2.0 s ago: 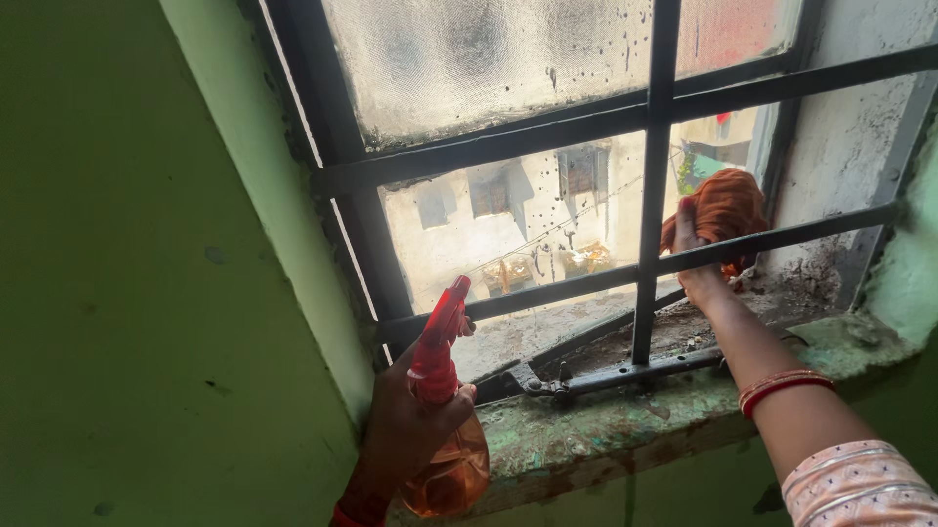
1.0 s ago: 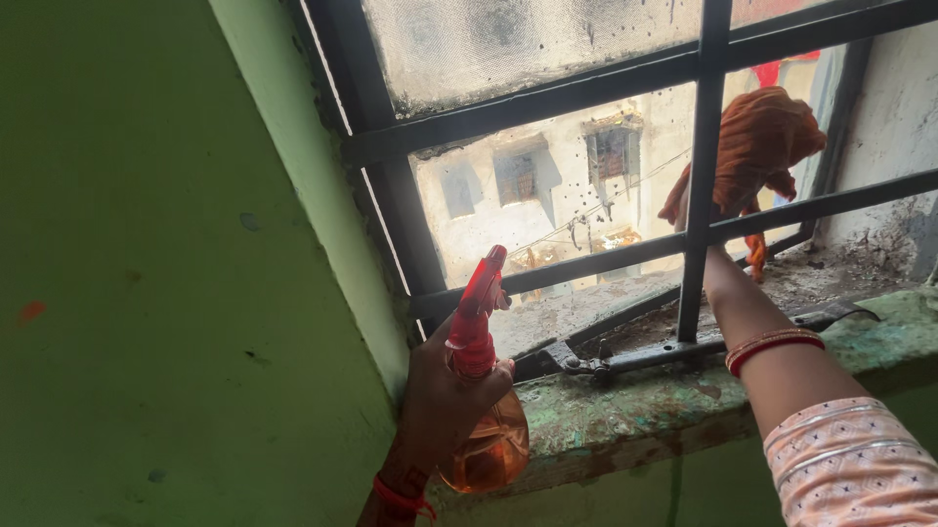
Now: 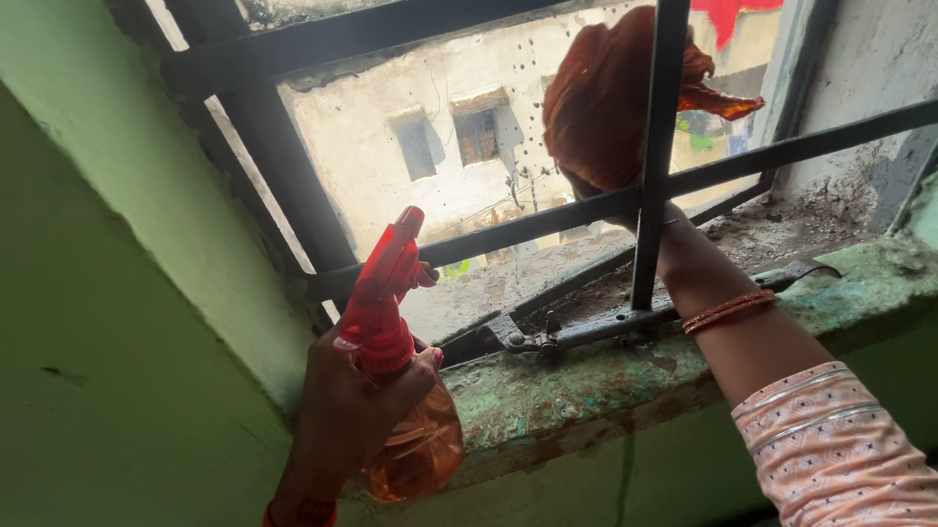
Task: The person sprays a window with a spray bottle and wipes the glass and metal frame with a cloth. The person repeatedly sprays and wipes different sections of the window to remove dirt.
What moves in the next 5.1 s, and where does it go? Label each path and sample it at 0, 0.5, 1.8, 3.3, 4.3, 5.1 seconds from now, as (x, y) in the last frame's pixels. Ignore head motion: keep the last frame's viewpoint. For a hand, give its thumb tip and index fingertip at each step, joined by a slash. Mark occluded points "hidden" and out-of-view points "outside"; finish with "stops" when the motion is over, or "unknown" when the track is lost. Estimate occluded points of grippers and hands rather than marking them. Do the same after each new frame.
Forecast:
orange cloth: (616, 100) (750, 79) (753, 61) (608, 180) (742, 59) (712, 76)
right hand: (590, 131)/(590, 99) (658, 97)/(668, 72) (703, 76)/(716, 40) (623, 152)/(671, 85) (676, 102)/(718, 47) (655, 111)/(669, 84)

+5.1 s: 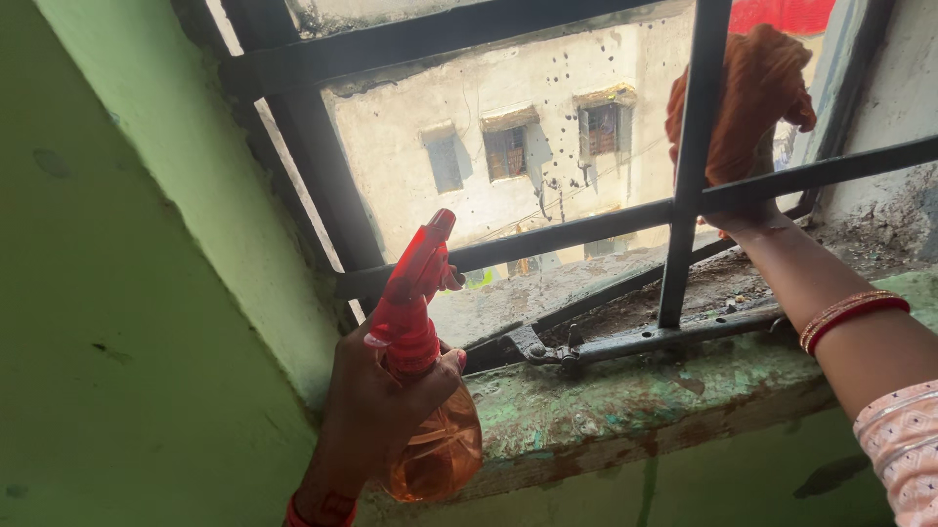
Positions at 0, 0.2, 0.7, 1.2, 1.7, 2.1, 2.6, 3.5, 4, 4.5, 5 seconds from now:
orange spray bottle with red nozzle: (419, 375) (419, 376) (424, 372) (429, 367) (424, 366) (430, 366) (427, 363) (422, 364) (418, 359) (407, 345) (592, 358)
orange cloth: (744, 102) (822, 105) (695, 125) (813, 96) (754, 93) (808, 96) (759, 95) (747, 99) (779, 103) (744, 90) (783, 100)
left hand: (453, 364)/(430, 234) (454, 363)/(433, 237) (456, 359)/(434, 232) (462, 355)/(444, 229) (462, 359)/(439, 228) (464, 360)/(448, 230) (462, 357)/(439, 228) (462, 356)/(440, 231) (459, 351)/(426, 232) (450, 350)/(417, 236) (625, 345)/(616, 243)
right hand: (685, 134)/(700, 109) (727, 122)/(744, 104) (760, 94)/(730, 95) (744, 125)/(775, 95) (703, 134)/(712, 107) (743, 119)/(794, 85) (716, 130)/(743, 83) (692, 136)/(733, 88) (706, 130)/(738, 102) (685, 139)/(737, 95) (717, 126)/(741, 113)

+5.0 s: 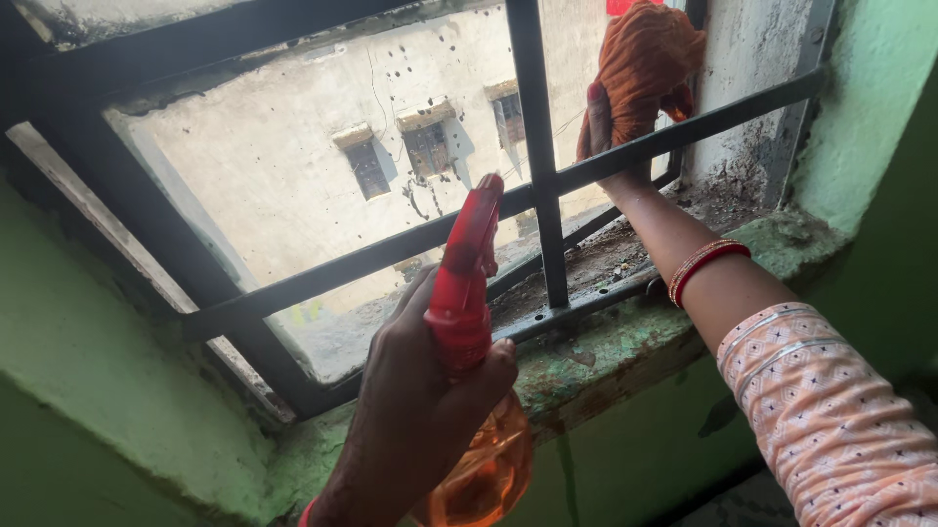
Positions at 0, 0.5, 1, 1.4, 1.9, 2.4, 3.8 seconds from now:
orange spray bottle with red nozzle: (469, 373) (564, 293) (555, 301) (554, 323) (549, 348) (539, 330) (471, 366)
orange cloth: (646, 67) (657, 67) (664, 71) (661, 80) (512, 166) (663, 89) (565, 83)
left hand: (501, 352)/(477, 244) (601, 268)/(561, 181) (597, 270)/(555, 209) (585, 338)/(549, 280) (578, 335)/(544, 272) (566, 331)/(539, 303) (502, 350)/(476, 269)
right hand: (591, 100)/(613, 83) (602, 95)/(600, 111) (620, 83)/(619, 87) (612, 89)/(623, 86) (542, 140)/(556, 96) (612, 91)/(613, 89) (537, 140)/(581, 72)

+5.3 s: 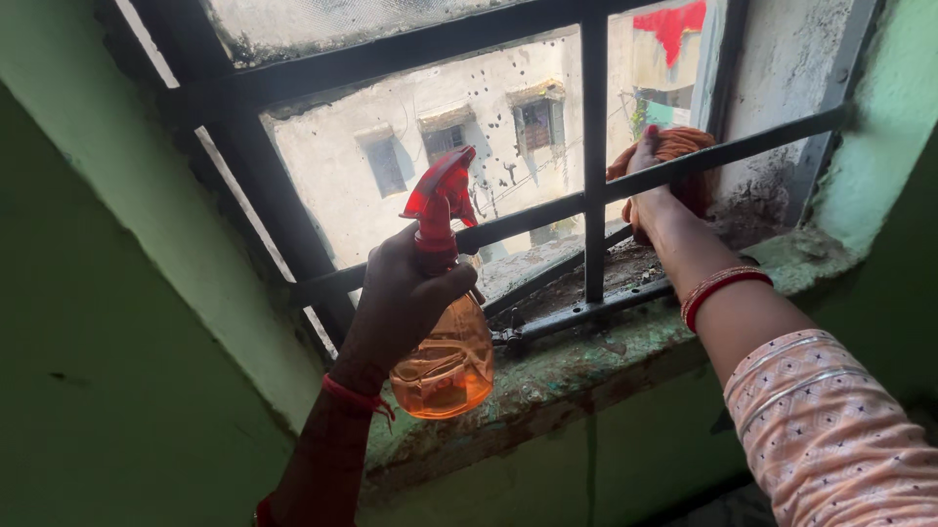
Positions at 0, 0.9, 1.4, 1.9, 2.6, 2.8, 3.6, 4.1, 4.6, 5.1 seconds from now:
orange spray bottle with red nozzle: (440, 293) (443, 307) (443, 306) (480, 281) (594, 281) (526, 285) (457, 344) (418, 311) (425, 324) (435, 318)
orange cloth: (677, 164) (631, 154) (636, 170) (632, 166) (648, 164) (638, 165) (629, 165) (622, 147) (537, 285) (602, 174)
left hand: (468, 273)/(442, 264) (474, 280)/(451, 269) (471, 273)/(450, 268) (516, 254)/(513, 204) (639, 252)/(613, 188) (562, 249)/(542, 205) (491, 314)/(477, 242) (457, 289)/(472, 237) (464, 304)/(483, 215) (471, 302)/(477, 255)
right hand: (633, 139)/(642, 141) (594, 204)/(590, 196) (590, 181)/(584, 186) (588, 195)/(594, 190) (587, 204)/(607, 180) (591, 200)/(606, 181) (589, 198)/(594, 182) (566, 183)/(568, 171) (582, 268)/(537, 270) (656, 144)/(638, 112)

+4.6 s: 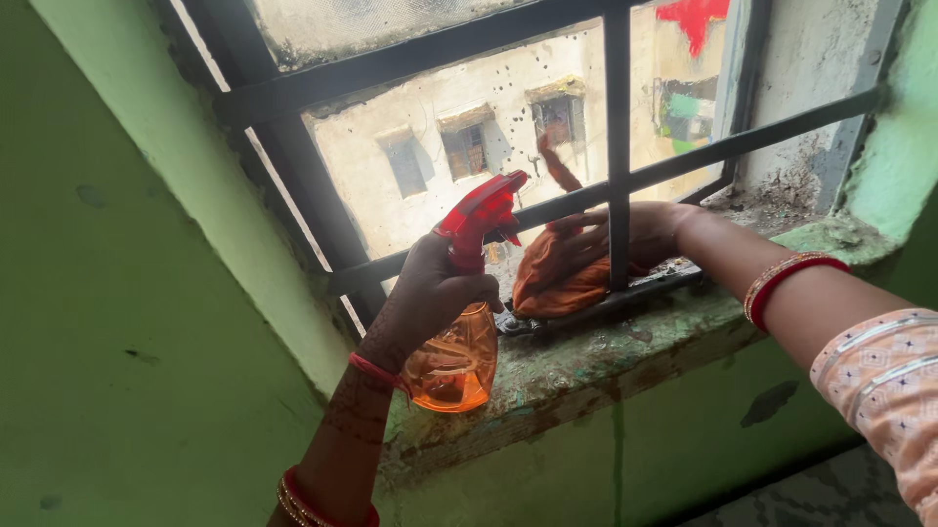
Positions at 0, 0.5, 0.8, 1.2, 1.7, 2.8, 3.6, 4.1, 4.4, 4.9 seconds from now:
orange cloth: (561, 271) (626, 160) (544, 152) (724, 79) (624, 127) (629, 106) (603, 98) (737, 64) (709, 174) (671, 117)
left hand: (495, 285)/(512, 201) (501, 284)/(506, 239) (501, 289)/(492, 258) (503, 288)/(488, 262) (502, 292)/(501, 268) (502, 286)/(513, 211) (499, 295)/(510, 221) (503, 288)/(511, 214) (499, 289)/(509, 219) (500, 292)/(509, 222)
right hand: (607, 254)/(561, 256) (680, 129)/(662, 97) (659, 80)/(659, 61) (682, 89)/(705, 71) (581, 183)/(585, 170) (583, 159)/(587, 157) (579, 137)/(582, 123) (697, 76)/(717, 64) (670, 139)/(657, 157) (616, 157)/(626, 163)

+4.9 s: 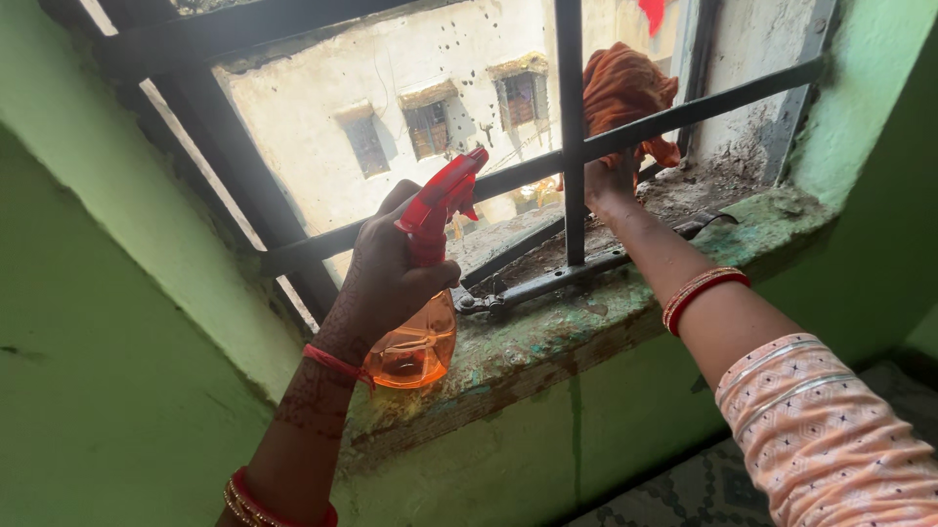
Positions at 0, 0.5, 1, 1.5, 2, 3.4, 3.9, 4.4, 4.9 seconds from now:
orange cloth: (627, 94) (549, 118) (624, 105) (574, 105) (567, 112) (620, 108) (578, 101) (531, 120) (607, 100)
right hand: (573, 136)/(584, 143) (525, 179)/(539, 144) (568, 134)/(573, 134) (534, 157)/(561, 139) (525, 152)/(542, 143) (570, 136)/(567, 135) (547, 146)/(554, 148) (520, 163)/(529, 143) (556, 136)/(561, 135)

